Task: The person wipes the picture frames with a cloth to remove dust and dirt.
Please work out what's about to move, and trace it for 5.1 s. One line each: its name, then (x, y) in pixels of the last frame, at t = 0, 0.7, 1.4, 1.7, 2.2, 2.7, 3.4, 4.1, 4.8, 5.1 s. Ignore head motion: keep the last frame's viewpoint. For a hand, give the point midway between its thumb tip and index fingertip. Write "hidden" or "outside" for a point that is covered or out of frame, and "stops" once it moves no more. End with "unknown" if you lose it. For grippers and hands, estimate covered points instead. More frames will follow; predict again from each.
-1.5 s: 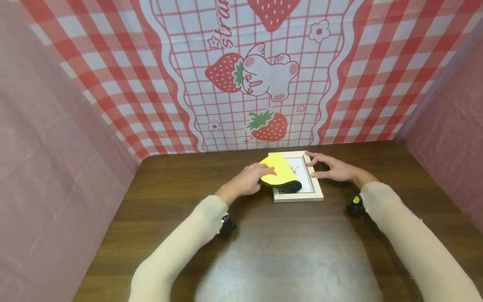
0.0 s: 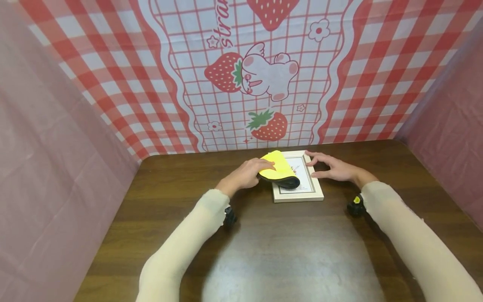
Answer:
yellow cloth with black trim: (278, 169) (277, 162) (280, 181) (280, 183) (279, 177) (268, 163) (257, 157) (265, 158) (266, 162) (267, 169)
left hand: (269, 172) (269, 166) (271, 184) (270, 186) (269, 178) (261, 164) (255, 153) (265, 156) (266, 161) (267, 167)

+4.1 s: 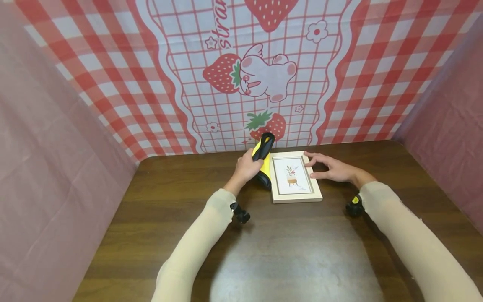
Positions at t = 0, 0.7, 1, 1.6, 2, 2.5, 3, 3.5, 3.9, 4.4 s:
yellow cloth with black trim: (263, 159) (264, 162) (266, 170) (269, 187) (267, 189) (266, 179) (264, 164) (264, 158) (264, 160) (266, 172)
left hand: (263, 156) (265, 161) (266, 167) (268, 185) (267, 187) (265, 177) (264, 162) (263, 157) (265, 160) (266, 171)

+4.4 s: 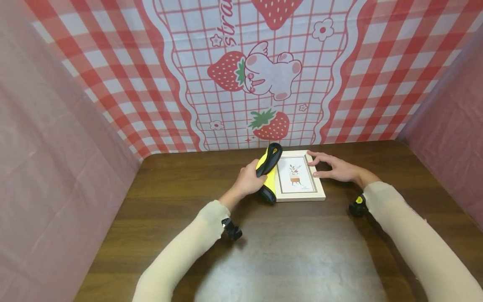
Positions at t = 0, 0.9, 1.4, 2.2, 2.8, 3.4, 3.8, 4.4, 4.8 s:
yellow cloth with black trim: (269, 171) (271, 193) (273, 189) (269, 171) (267, 164) (272, 176) (282, 181) (287, 194) (287, 199)
left hand: (269, 170) (271, 190) (272, 184) (268, 168) (267, 162) (274, 174) (275, 186) (285, 203) (289, 195)

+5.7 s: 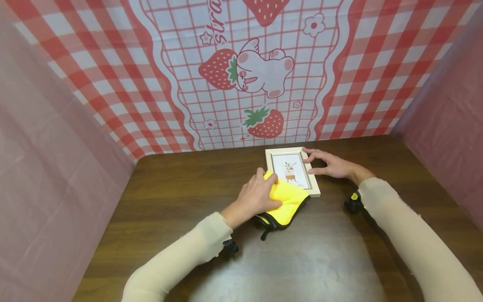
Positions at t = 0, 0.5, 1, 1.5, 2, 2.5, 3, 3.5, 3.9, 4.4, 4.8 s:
yellow cloth with black trim: (281, 200) (290, 199) (305, 198) (308, 200) (297, 200) (281, 200) (283, 200) (293, 199) (305, 198) (310, 200) (303, 200)
left hand: (283, 192) (291, 191) (306, 190) (308, 189) (300, 189) (282, 192) (283, 193) (296, 189) (306, 191) (312, 190) (303, 191)

